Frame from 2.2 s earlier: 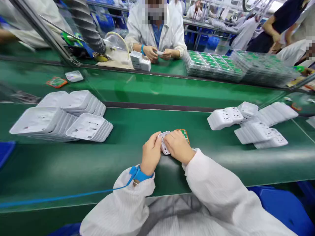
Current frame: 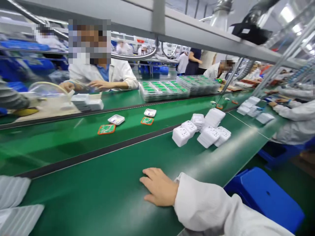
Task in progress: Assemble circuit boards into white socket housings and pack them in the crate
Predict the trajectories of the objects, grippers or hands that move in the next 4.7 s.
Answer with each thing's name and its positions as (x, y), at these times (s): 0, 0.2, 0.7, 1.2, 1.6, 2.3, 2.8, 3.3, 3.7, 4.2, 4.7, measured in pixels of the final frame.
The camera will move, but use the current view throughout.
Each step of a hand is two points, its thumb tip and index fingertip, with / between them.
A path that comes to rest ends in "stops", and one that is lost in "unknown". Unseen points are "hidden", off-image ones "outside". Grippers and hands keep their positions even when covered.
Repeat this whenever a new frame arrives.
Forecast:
stack of white socket housings: (181, 136) (181, 136) (181, 136) (181, 136) (181, 136) (181, 136) (179, 137) (179, 137) (179, 136) (172, 143) (171, 142)
right hand: (144, 199)/(141, 182) (144, 198)/(143, 183) (142, 196)/(142, 183) (144, 188)/(142, 181) (143, 186)/(142, 180) (181, 147)/(185, 136) (179, 145)/(184, 134) (177, 145)/(182, 134) (178, 143)/(183, 134) (172, 153)/(176, 138) (172, 150)/(175, 134)

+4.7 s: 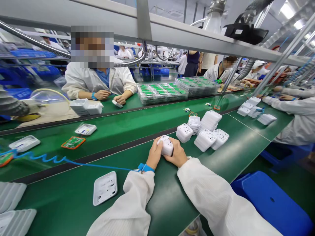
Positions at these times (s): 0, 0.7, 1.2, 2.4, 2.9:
stack of white socket housings: (166, 146) (171, 160) (111, 188) (91, 179) (59, 181)
left hand: (161, 142)/(161, 137) (164, 168)/(176, 151) (106, 187)/(108, 174) (69, 190)/(75, 178) (44, 186)/(41, 183)
right hand: (167, 155)/(169, 138) (167, 166)/(168, 145) (102, 204)/(98, 185) (66, 195)/(71, 179) (57, 180)/(65, 178)

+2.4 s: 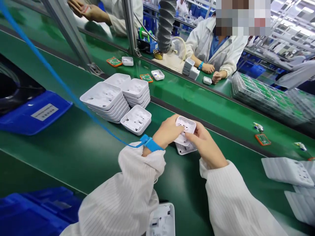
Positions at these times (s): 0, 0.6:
stack of white socket housings: (185, 130) (167, 112)
left hand: (181, 128)/(185, 121) (163, 109)/(165, 107)
right hand: (185, 132)/(186, 121) (176, 114)/(173, 114)

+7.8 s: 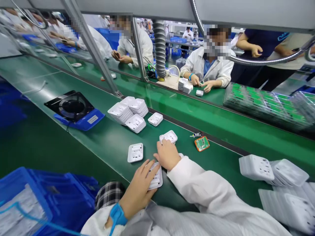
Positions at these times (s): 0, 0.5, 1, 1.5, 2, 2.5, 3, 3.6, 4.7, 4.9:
white socket housing: (135, 153) (135, 153) (135, 153) (135, 153) (135, 153) (137, 154) (150, 137) stops
white socket housing: (155, 176) (138, 162) (126, 150) (129, 146) (139, 145) (138, 150) (150, 135) stops
white socket housing: (163, 146) (165, 141) (151, 117) (150, 115) hidden hidden hidden hidden hidden hidden
white socket housing: (169, 137) (165, 139) (151, 116) (150, 114) hidden hidden hidden hidden hidden hidden
orange-edged green circuit board: (202, 144) (202, 144) (202, 144) (202, 144) (202, 144) (202, 144) (199, 143) (198, 138) (176, 168) (176, 168)
left hand: (153, 184)/(160, 166) (135, 169)/(147, 152) (119, 155)/(134, 141) (122, 151)/(137, 137) (127, 155)/(125, 131) (130, 151)/(131, 143) (149, 159)/(150, 145) (198, 139)/(197, 132) (189, 157)/(189, 157) (188, 158)/(188, 158)
right hand: (156, 154)/(160, 146) (169, 150)/(161, 133) (158, 120)/(148, 113) (157, 122)/(144, 109) (139, 141)/(140, 141) (140, 151)/(144, 147) (198, 141)/(208, 132) (199, 137)/(200, 134) (195, 157)/(192, 158) (193, 158)/(191, 159)

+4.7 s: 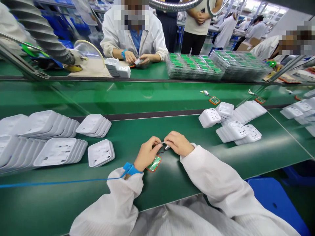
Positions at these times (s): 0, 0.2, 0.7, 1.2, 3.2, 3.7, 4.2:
white socket housing: (100, 153) (100, 153) (100, 153) (100, 153) (155, 151) (155, 152) (154, 154)
orange-edged green circuit board: (154, 163) (155, 164) (154, 167) (147, 161) (169, 146) stops
left hand: (161, 144)/(161, 145) (160, 146)/(161, 146) (161, 146)/(161, 148) (81, 158)/(75, 162) unknown
right hand: (166, 141)/(165, 143) (165, 142)/(164, 144) (162, 144)/(163, 147) (157, 144)/(167, 142) (154, 150)/(155, 153) (153, 150)/(154, 154) (150, 156)/(150, 157)

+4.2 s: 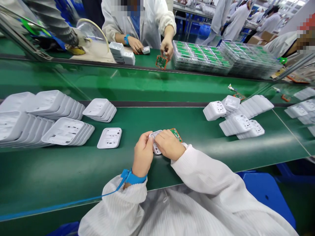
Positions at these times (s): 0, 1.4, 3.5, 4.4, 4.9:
white socket housing: (110, 138) (110, 138) hidden (123, 127) (123, 127)
white socket housing: (157, 142) (146, 120) (135, 67) stops
orange-edged green circuit board: (176, 135) (163, 129) (130, 76) stops
orange-edged green circuit board: (240, 96) (240, 96) (199, 88) (157, 117) (161, 117)
left hand: (153, 137)/(153, 134) (144, 124)/(144, 118) unknown
right hand: (155, 142)/(155, 143) (154, 128)/(154, 120) (185, 81)/(185, 80) (175, 125)/(173, 128) (177, 123)/(177, 124)

